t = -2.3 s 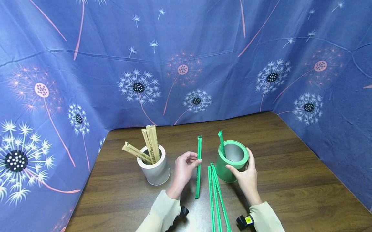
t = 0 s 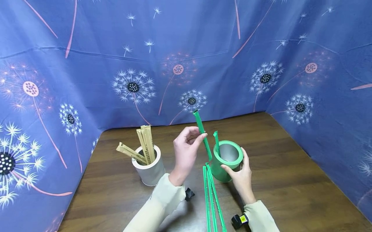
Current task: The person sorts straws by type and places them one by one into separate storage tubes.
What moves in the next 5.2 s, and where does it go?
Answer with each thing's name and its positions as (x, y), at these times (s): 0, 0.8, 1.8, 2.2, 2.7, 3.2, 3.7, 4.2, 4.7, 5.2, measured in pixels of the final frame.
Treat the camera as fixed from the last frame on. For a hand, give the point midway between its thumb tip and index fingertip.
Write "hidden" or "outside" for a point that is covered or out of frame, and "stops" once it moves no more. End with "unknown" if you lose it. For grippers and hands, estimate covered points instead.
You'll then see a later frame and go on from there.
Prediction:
green wrapped straw: (204, 137) (211, 138) (217, 146) (221, 145) (222, 145) (221, 149) (222, 149) (239, 158) stops
left hand: (208, 133) (219, 133) (224, 142) (227, 146) (227, 147) (226, 150) (226, 150) (222, 152) (213, 159) (207, 168)

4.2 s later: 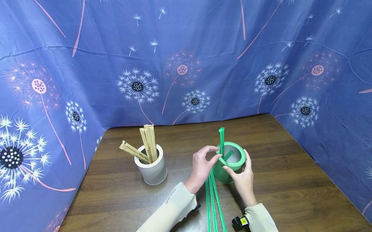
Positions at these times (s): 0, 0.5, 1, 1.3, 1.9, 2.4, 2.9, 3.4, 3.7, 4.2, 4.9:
green wrapped straw: (208, 200) (208, 200) (208, 200) (208, 200) (208, 200) (208, 200) (208, 200) (208, 200) (208, 199) (207, 199) (199, 198)
left hand: (224, 153) (215, 159) (209, 168) (207, 176) (208, 183) (211, 186) (212, 186) (212, 187) (212, 187) (212, 188) (204, 190)

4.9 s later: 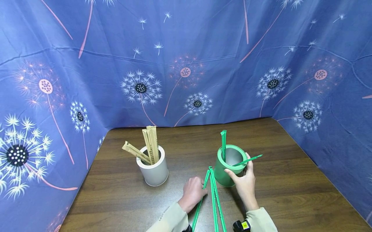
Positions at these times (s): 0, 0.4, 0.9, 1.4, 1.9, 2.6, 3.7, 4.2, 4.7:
green wrapped straw: (201, 200) (199, 199) (197, 197) (197, 192) (199, 186) (198, 174) (202, 153) (202, 146) (205, 140)
left hand: (205, 192) (205, 188) (204, 186) (204, 182) (206, 176) (204, 166) (208, 149) (208, 143) (211, 137)

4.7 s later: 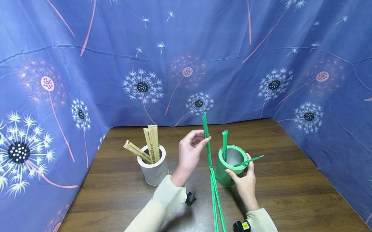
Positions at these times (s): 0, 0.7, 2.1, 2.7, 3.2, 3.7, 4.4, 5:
green wrapped straw: (208, 140) (215, 135) (225, 144) (225, 147) (225, 149) (225, 150) (240, 162) (240, 162)
left hand: (213, 137) (219, 131) (230, 143) (230, 148) (229, 150) (229, 152) (225, 150) (222, 155)

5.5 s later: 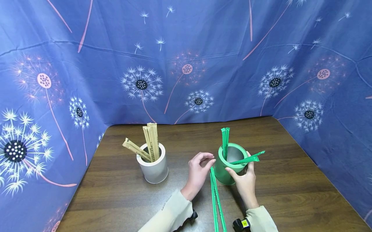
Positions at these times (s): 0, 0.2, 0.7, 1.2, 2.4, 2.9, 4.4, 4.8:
left hand: (218, 160) (217, 162) (217, 167) (216, 169) (220, 177) (221, 184) (219, 188) (218, 188)

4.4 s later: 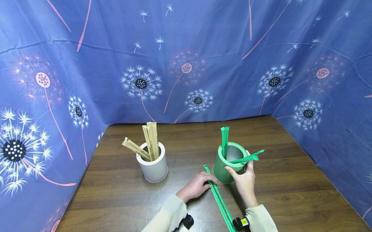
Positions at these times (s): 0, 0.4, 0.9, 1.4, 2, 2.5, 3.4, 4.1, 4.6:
green wrapped straw: (219, 200) (220, 198) (220, 196) (219, 193) (217, 196) (209, 200) (211, 206) stops
green wrapped straw: (221, 197) (221, 196) (221, 193) (219, 191) (218, 194) (210, 198) (217, 197) (216, 182) (214, 172)
left hand: (219, 187) (217, 187) (216, 189) (214, 189) (213, 191) (208, 191) (211, 187) (211, 181) (212, 176)

